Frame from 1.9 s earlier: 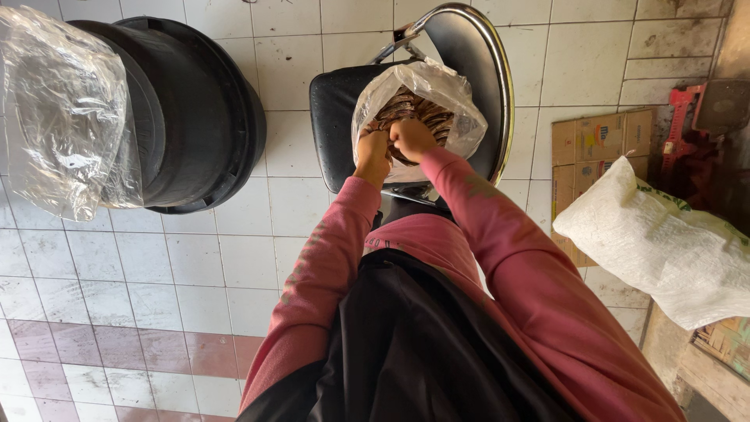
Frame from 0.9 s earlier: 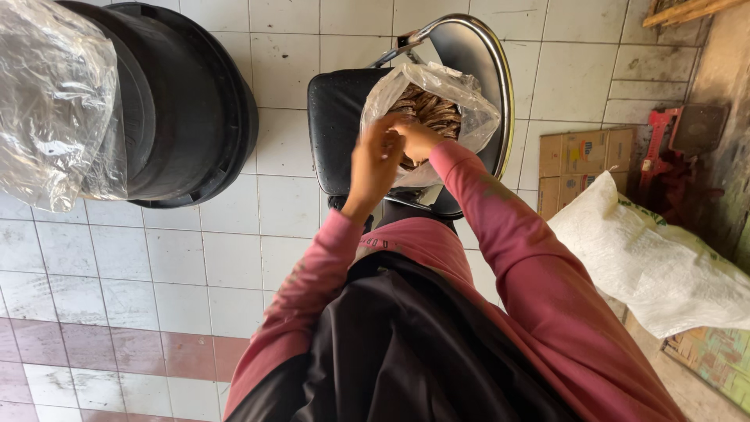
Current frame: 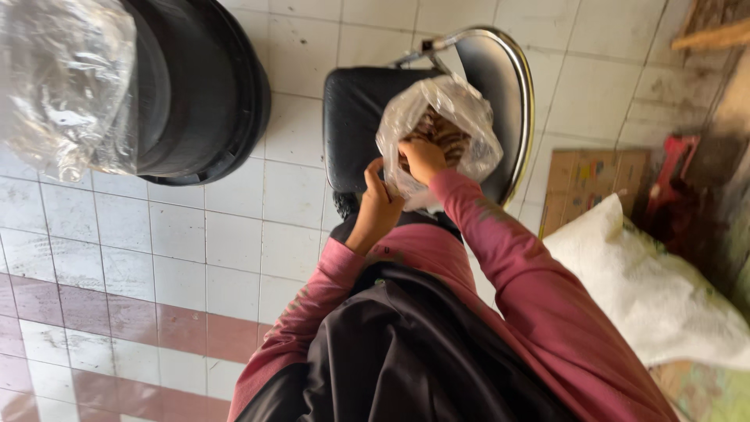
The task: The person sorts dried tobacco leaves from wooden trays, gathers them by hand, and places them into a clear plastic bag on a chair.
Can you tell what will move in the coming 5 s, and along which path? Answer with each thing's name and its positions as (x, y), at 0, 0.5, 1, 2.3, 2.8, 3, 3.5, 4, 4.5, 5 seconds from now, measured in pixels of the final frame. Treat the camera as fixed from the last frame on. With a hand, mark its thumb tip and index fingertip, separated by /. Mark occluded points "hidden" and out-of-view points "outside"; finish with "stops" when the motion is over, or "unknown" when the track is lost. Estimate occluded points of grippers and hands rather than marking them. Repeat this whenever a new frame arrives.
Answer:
left hand: (398, 197)/(379, 163) (384, 202)/(361, 163) (199, 203)/(191, 185) outside outside outside outside outside outside outside
right hand: (407, 158)/(404, 157) (388, 165)/(390, 160) (385, 169)/(397, 156) outside outside outside outside outside outside outside

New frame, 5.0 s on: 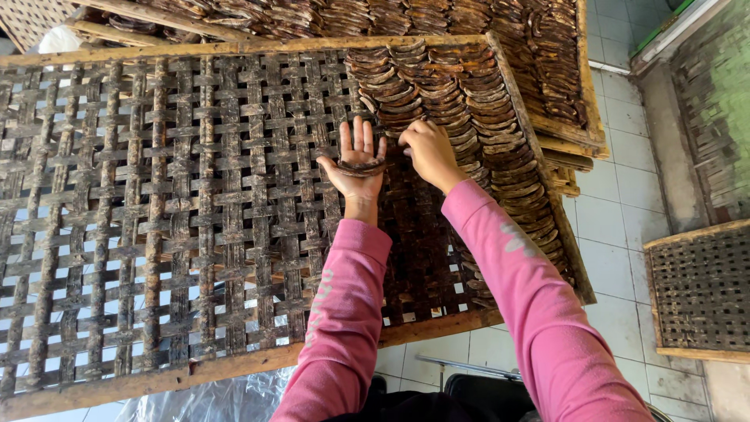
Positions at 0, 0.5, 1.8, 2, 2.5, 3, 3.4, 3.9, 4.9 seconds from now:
bunch of dried brown leaf strips: (361, 168) (360, 165) (379, 161) (430, 171) (624, 397) outside outside outside outside
left hand: (316, 158)/(345, 121) (318, 156)/(351, 118) (338, 152)/(376, 117) (396, 149)/(446, 123) (580, 346)/(637, 375) outside outside outside outside
right hand: (407, 147)/(402, 142) (371, 144)/(370, 141) (409, 130)/(409, 125) (447, 166)/(447, 152) (662, 419)/(649, 405) outside outside outside outside

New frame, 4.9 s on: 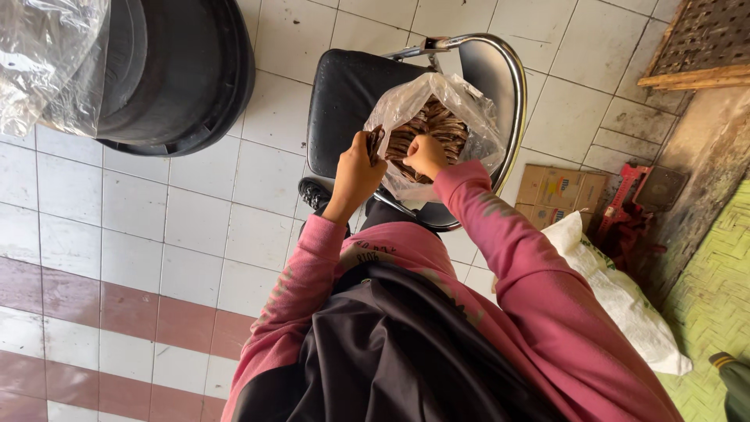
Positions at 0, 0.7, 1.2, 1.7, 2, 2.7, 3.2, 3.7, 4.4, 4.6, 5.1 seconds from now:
bunch of dried brown leaf strips: (374, 143) (377, 140) (362, 132) (374, 163) (376, 163) (376, 171) (361, 214) (421, 270) (404, 217) (403, 214) (419, 215)
left hand: (378, 158)/(371, 138) (395, 152)/(385, 128) (386, 139)/(366, 125) (391, 175)/(373, 149) (386, 180)/(377, 153) (386, 182)/(373, 156) (368, 213)/(355, 198) (429, 271)/(414, 256) (414, 202)/(391, 219) (412, 205)/(393, 217) (426, 205)/(407, 217)
right hand: (404, 159)/(410, 154) (404, 139)/(407, 139) (431, 133)/(432, 128) (399, 163)/(407, 160) (403, 162)/(408, 156) (395, 157)/(398, 149) (398, 161)/(398, 158) (450, 276)/(437, 263) (415, 172)/(406, 170) (392, 168)/(386, 165) (385, 157)/(387, 155)

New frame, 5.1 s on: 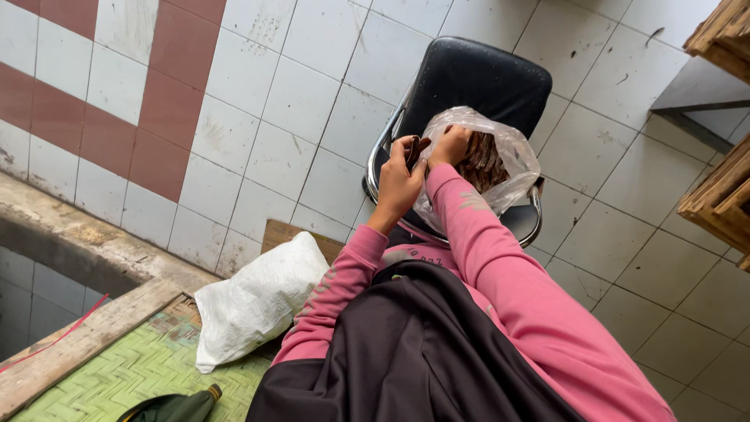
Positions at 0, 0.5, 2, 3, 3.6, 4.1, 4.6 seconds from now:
bunch of dried brown leaf strips: (414, 150) (442, 150) hidden hidden hidden hidden hidden
left hand: (424, 158)/(414, 138) (447, 166)/(439, 132) (454, 144)/(464, 122) (447, 130)/(452, 114) (447, 133)/(459, 119) (441, 122)/(450, 102) (464, 151)/(459, 122)
right hand: (449, 128)/(450, 130) (461, 153)/(451, 145) (448, 133)/(439, 134) (453, 156)/(455, 156) (437, 133)/(441, 132) (440, 140)/(441, 136) (435, 171)/(435, 163)

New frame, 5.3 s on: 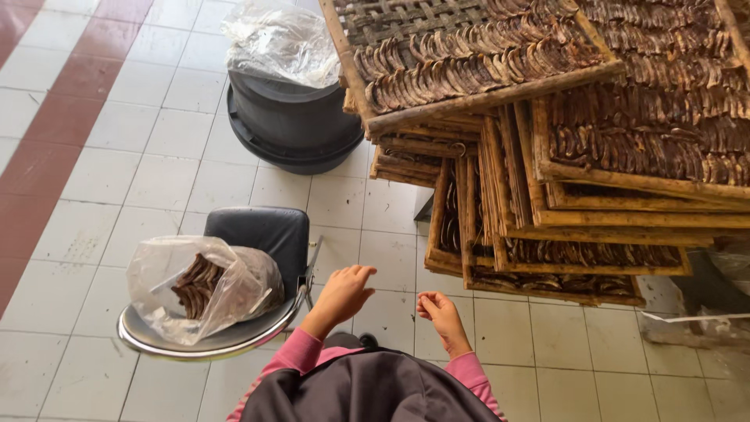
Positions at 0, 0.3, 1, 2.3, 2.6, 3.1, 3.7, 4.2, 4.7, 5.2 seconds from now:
bunch of dried brown leaf strips: hidden hidden hidden hidden (431, 33) (436, 29) (467, 1) (442, 14) (396, 8) (287, 105)
left hand: (371, 291)/(370, 272) (381, 272)/(380, 254) (345, 164)/(344, 151) (416, 10)/(431, 15) (408, 19)/(427, 17) (423, 14)/(434, 14) outside (442, 3)/(446, 4) outside (277, 111)/(277, 94)
right hand: (423, 298)/(418, 298) (424, 258)/(419, 257) outside outside outside outside outside (500, 6)/outside outside (271, 95)/(257, 90)

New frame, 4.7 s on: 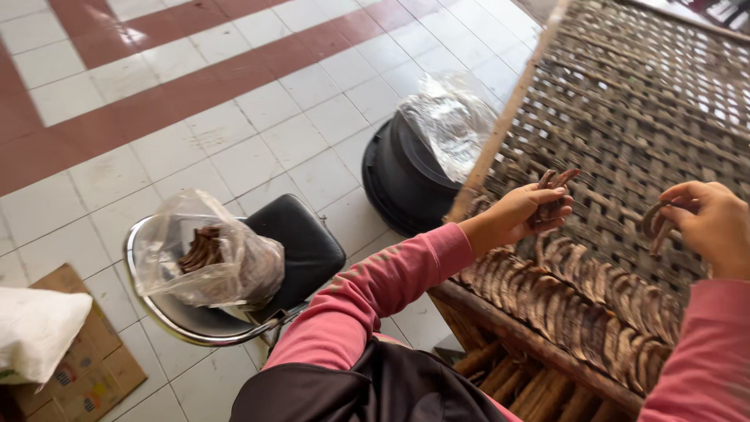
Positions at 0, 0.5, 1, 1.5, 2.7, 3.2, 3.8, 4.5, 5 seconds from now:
bunch of dried brown leaf strips: (551, 196) (345, 208) (158, 239) (129, 232) (124, 214) (107, 217) (107, 214) (116, 232) (115, 224)
left hand: (556, 190)/(562, 191) (334, 204)/(352, 188) (156, 240)/(161, 229) (143, 231)/(136, 227) (129, 225)/(120, 212) (122, 223)/(119, 215) (129, 215)/(118, 210) (129, 238)/(117, 227) (130, 233)/(115, 221)
right hand: (662, 211)/(665, 200) (334, 190)/(327, 177) (153, 208)/(155, 198) (189, 236)/(181, 225) (180, 248)/(183, 245) (182, 239)/(180, 232) (187, 217)/(189, 212) (189, 256)/(183, 251) (181, 257)/(177, 249)

